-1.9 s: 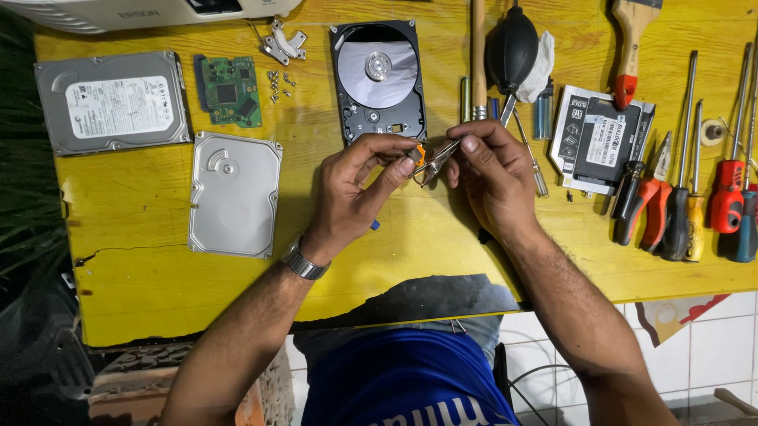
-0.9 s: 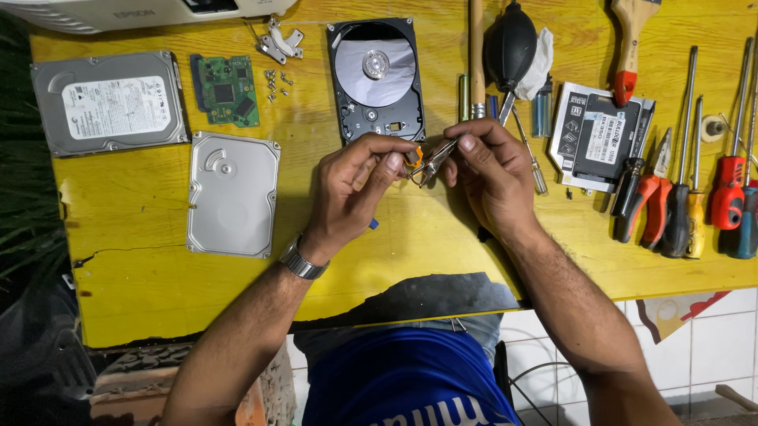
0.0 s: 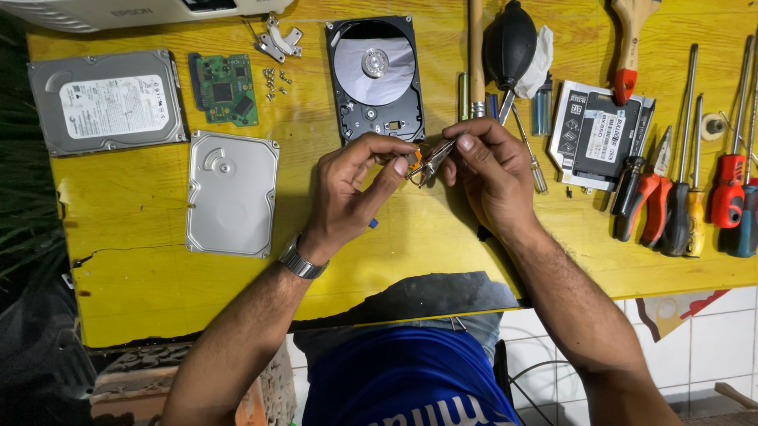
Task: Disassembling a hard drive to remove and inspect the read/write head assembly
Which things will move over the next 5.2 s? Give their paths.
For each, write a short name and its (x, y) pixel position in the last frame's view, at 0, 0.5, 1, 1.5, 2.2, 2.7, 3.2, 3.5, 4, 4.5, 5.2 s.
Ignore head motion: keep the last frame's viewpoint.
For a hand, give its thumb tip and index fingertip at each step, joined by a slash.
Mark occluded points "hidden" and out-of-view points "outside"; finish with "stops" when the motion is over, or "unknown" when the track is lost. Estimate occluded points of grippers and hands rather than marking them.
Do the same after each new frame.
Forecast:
left hand: (402, 162)/(414, 145) (403, 162)/(413, 148) (406, 163)/(412, 147) (407, 165)/(412, 153) (427, 184)/(427, 158) (409, 171)/(417, 146) (411, 169)/(410, 142) (405, 163)/(404, 136) stops
right hand: (462, 143)/(450, 135) (461, 143)/(449, 135) (461, 142)/(449, 134) (455, 147)/(443, 136) (463, 147)/(449, 139) (479, 146)/(464, 140) (471, 149)/(459, 130) (467, 151)/(452, 124) (463, 161)/(450, 127) (461, 161)/(452, 127) (459, 153)/(452, 133)

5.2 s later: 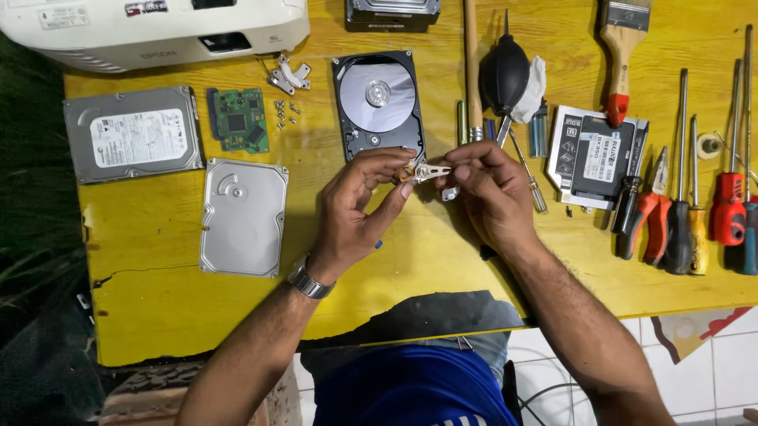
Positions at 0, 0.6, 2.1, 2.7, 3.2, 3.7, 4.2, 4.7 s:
left hand: (409, 187)/(404, 159) (394, 178)/(392, 155) (403, 185)/(406, 164) (397, 175)/(397, 156) (405, 183)/(408, 167) (417, 192)/(423, 179) (402, 180)/(403, 169) (405, 182)/(403, 172)
right hand: (459, 177)/(452, 157) (455, 168)/(451, 156) (441, 175)/(434, 161) (470, 167)/(447, 153) (453, 175)/(453, 158) (453, 171)/(454, 163) (451, 174)/(445, 145) (449, 167)/(440, 151)

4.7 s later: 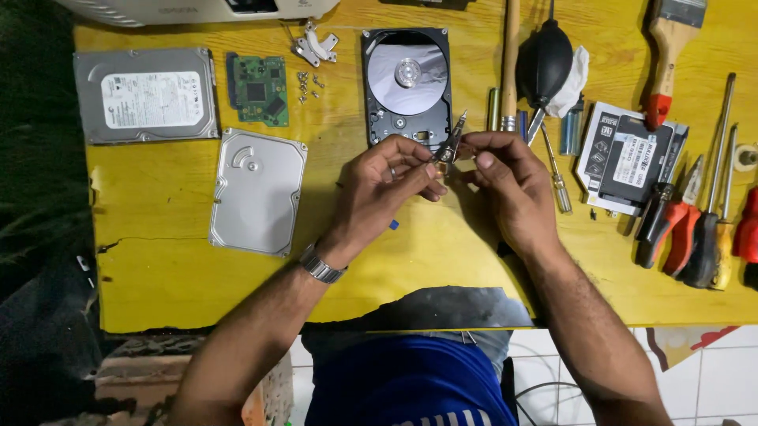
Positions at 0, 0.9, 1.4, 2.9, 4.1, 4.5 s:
metal read/write head assembly: (448, 149) (260, 116) (258, 113) (254, 102) stops
small blue precision screwdriver: (393, 224) (393, 224) (393, 224) (393, 224) (393, 224) (373, 212)
left hand: (432, 169)/(431, 159) (239, 135)/(234, 123) (246, 139)/(241, 130) (233, 131)/(241, 119) (464, 347)/(480, 312) (337, 233)/(363, 207)
right hand: (480, 158)/(471, 139) (474, 158)/(466, 137) (475, 157)/(466, 139) (458, 165)/(457, 147) (383, 242)/(400, 221) (388, 227)/(398, 216)

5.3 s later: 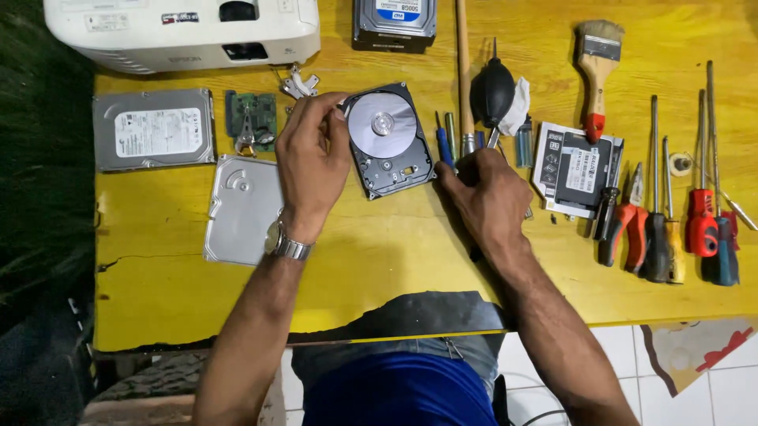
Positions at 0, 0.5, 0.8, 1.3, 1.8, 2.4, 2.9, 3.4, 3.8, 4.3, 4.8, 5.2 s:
open hard drive with exposed platter: (387, 138) (381, 133) (381, 132) (387, 133) (385, 135) (385, 136) (390, 150) (391, 153) stops
screwdriver with translucent blue handle: (480, 141) (480, 141) (480, 141) (480, 141) (480, 141) (476, 149) (472, 148) (493, 153) (479, 145) (416, 115) stops
left hand: (332, 111)/(343, 94) (338, 129)/(348, 99) (341, 132)/(349, 99) (346, 134)/(349, 101) (349, 140)/(347, 100) (349, 145)/(350, 98) (357, 153)/(361, 100) (357, 151)/(368, 107) (367, 161)/(390, 145) (368, 167)/(393, 147) stops
right hand: (445, 168)/(471, 170) (432, 174)/(439, 165) (444, 166)/(449, 156) (523, 139)/(523, 128) (480, 181)/(484, 158) (481, 164)/(484, 137) (468, 160)/(513, 109) (489, 154)/(533, 114) (474, 154)/(523, 110) (438, 123)/(458, 80) (442, 116)/(463, 72) (435, 120)/(451, 77)

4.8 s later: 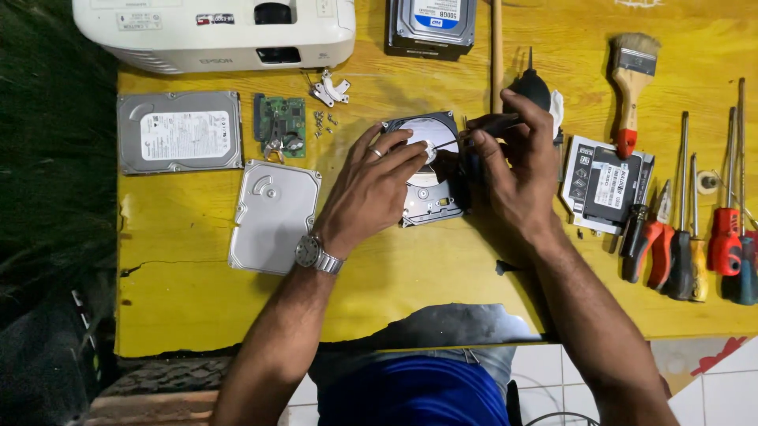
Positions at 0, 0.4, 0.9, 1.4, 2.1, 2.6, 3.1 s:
screwdriver with translucent blue handle: (476, 135) (480, 140) (444, 172) (445, 162) (455, 160) (466, 154) (520, 169)
left hand: (398, 178)/(428, 161) (400, 181)/(428, 161) (405, 176)/(427, 163) (407, 175)/(435, 167) (410, 171)/(433, 165) (412, 171)/(435, 160) (404, 147)/(429, 128)
right hand: (486, 132)/(514, 90) (478, 135)/(501, 94) (446, 133)/(453, 99) (448, 127)/(447, 89) (459, 132)/(453, 87) (468, 117)/(453, 96) (461, 126)/(453, 110)

